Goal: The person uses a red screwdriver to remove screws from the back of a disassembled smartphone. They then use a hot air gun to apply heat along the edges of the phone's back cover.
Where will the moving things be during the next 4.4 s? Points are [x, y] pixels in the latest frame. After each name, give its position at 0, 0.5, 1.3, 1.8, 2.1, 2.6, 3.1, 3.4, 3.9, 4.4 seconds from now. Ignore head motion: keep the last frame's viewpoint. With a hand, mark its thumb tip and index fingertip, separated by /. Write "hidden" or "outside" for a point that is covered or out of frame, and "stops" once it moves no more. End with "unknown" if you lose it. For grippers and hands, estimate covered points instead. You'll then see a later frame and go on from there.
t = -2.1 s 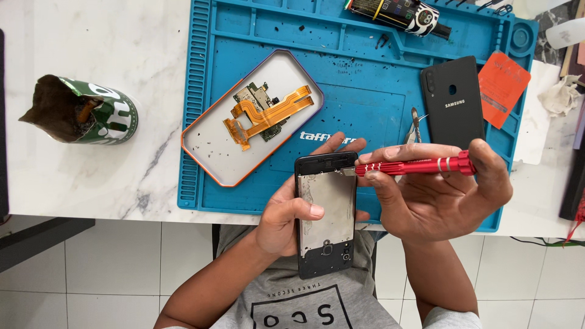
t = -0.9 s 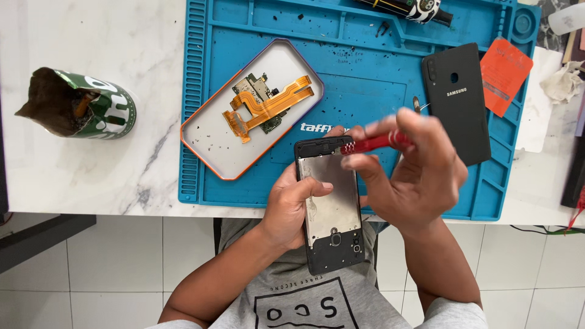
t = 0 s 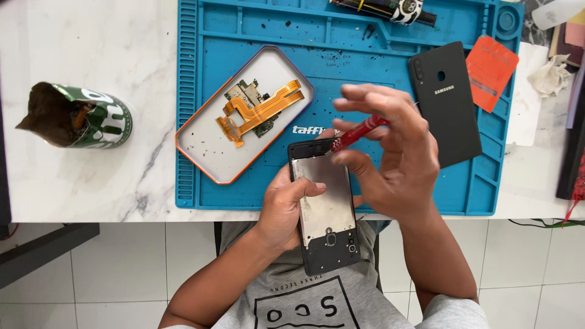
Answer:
disassembled smartphone: [324, 206] [323, 208] [324, 206] [328, 206] [328, 219] [326, 220] [326, 220] [325, 219] [327, 218] [327, 211]
red screwdriver: [360, 132] [361, 133] [368, 136] [418, 119] [423, 114] [418, 120] [427, 136] [423, 137] [420, 150] [435, 164]
left hand: [319, 185]/[319, 164] [322, 187]/[332, 155] [318, 185]/[316, 165] [330, 193]/[334, 120] [329, 219]/[342, 130] [326, 222]/[348, 138] [326, 220]/[347, 137] [325, 220]/[345, 136] [332, 221]/[346, 136] [332, 194]/[350, 139]
right hand: [336, 154]/[373, 101] [346, 141]/[375, 101] [344, 143]/[383, 110] [389, 123]/[476, 79] [406, 119]/[480, 68] [402, 126]/[473, 80] [404, 141]/[492, 110] [399, 142]/[488, 111] [393, 153]/[483, 141] [404, 164]/[507, 153]

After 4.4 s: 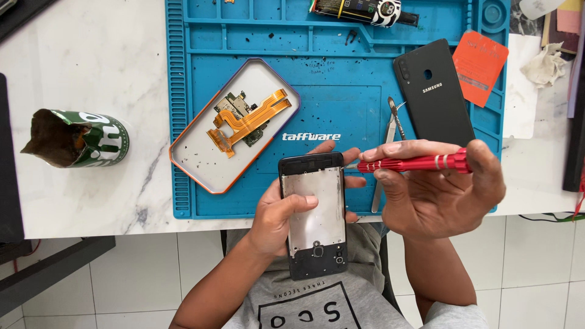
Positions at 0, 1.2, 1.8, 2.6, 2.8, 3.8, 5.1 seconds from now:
red screwdriver: [411, 164] [371, 138] [371, 133] [361, 135] [361, 137] [367, 137] [371, 141]
left hand: [317, 199]/[335, 143] [314, 188]/[320, 148] [317, 188]/[325, 141] [314, 187]/[317, 153] [315, 189]/[323, 149] [309, 188]/[304, 164] [320, 185]/[317, 147]
right hand: [385, 166]/[475, 151] [347, 154]/[396, 112] [344, 141]/[394, 106] [347, 149]/[374, 105] [349, 146]/[381, 103] [350, 143]/[377, 109] [357, 144]/[366, 119]

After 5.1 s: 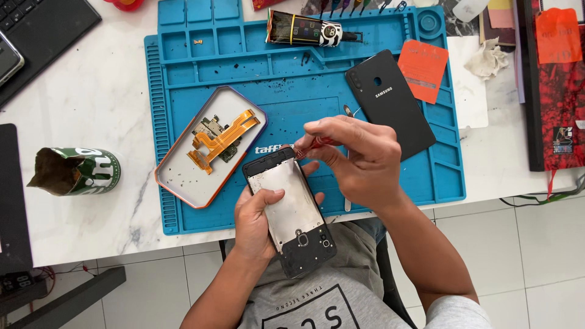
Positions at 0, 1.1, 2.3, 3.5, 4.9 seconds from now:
red screwdriver: [316, 143] [303, 140] [154, 150] [259, 135] [281, 130]
left hand: [287, 190]/[285, 157] [285, 194]/[293, 151] [292, 194]/[288, 179] [285, 190]/[284, 151] [286, 196]/[287, 150]
right hand: [308, 148]/[306, 125] [302, 141]/[302, 120] [154, 156]/[137, 129] [255, 136]/[268, 92] [267, 122]/[291, 87]

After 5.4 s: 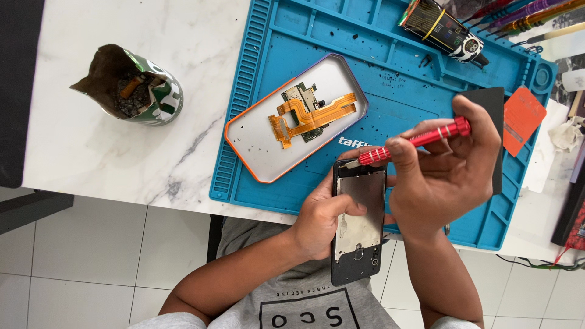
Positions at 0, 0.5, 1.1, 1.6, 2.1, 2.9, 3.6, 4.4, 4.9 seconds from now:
red screwdriver: [411, 143] [383, 156] [368, 169] [366, 172] [379, 167] [375, 166] [407, 149] [259, 124] [312, 118]
left hand: [365, 208]/[374, 153] [360, 209]/[365, 152] [357, 209]/[359, 173] [358, 209]/[360, 158] [360, 207]/[366, 163] [360, 207]/[366, 164] [366, 211]/[372, 158] [363, 213]/[386, 162] [363, 208]/[365, 160]
right hand: [398, 128]/[459, 105] [362, 173]/[426, 126] [365, 173]/[377, 149] [375, 174]/[378, 160] [368, 172]/[403, 143] [370, 155]/[390, 151] [380, 146]/[447, 113] [247, 131]/[260, 95] [295, 129]/[332, 77]

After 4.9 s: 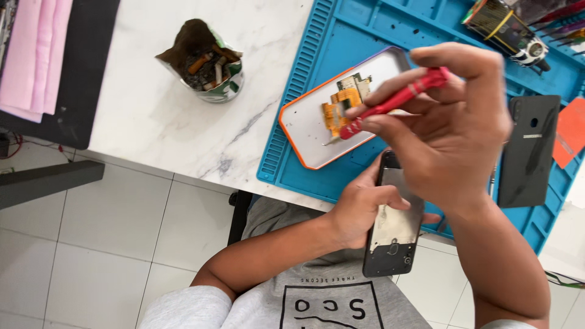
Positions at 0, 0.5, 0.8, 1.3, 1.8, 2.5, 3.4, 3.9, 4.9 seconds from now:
disassembled smartphone: [396, 216] [409, 218] [415, 219] [416, 219] [415, 218] [416, 218] [409, 216] [409, 215] [394, 219]
red screwdriver: [388, 104] [531, 130] [535, 133] [536, 137] [537, 140] [543, 147] [539, 185] [505, 178] [472, 159]
left hand: [407, 203]/[412, 156] [419, 207]/[423, 126] [430, 211]/[437, 135] [429, 215]/[434, 132] [429, 216]/[437, 136] [431, 218]/[438, 136] [418, 205]/[437, 141] [418, 203]/[437, 144] [399, 196]/[397, 169]
right hand: [364, 115]/[421, 64] [518, 119]/outside [516, 124]/outside [521, 134]/outside [521, 138]/outside [523, 146]/outside [500, 186]/outside [464, 184]/[575, 169] [434, 168]/[497, 130]

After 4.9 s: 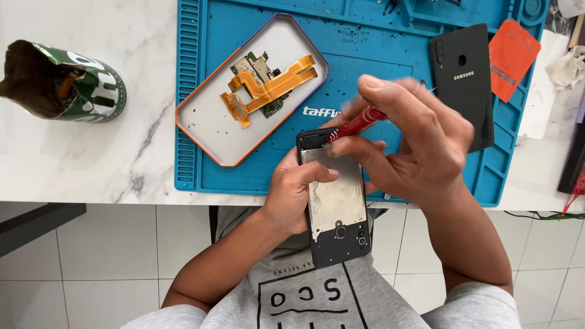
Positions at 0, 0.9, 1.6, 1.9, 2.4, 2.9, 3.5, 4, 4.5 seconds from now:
disassembled smartphone: [335, 197] [334, 198] [333, 198] [331, 197] [335, 194] [335, 196] [334, 197] [334, 204] [265, 214]
red screwdriver: [356, 124] [346, 145] [342, 151] [341, 150] [340, 150] [337, 153] [362, 140] [421, 93] [289, 108]
left hand: [334, 173]/[330, 144] [336, 175]/[342, 148] [334, 175]/[340, 143] [328, 172]/[319, 150] [331, 172]/[323, 148] [333, 175]/[330, 145] [333, 174]/[337, 130] [337, 197]/[344, 101] [252, 209]/[255, 103]
right hand: [328, 142]/[366, 87] [350, 145]/[354, 125] [356, 147]/[351, 141] [353, 141]/[360, 135] [367, 133]/[362, 132] [358, 142]/[354, 138] [346, 144]/[393, 114] [389, 94]/[485, 56] [268, 111]/[309, 62]

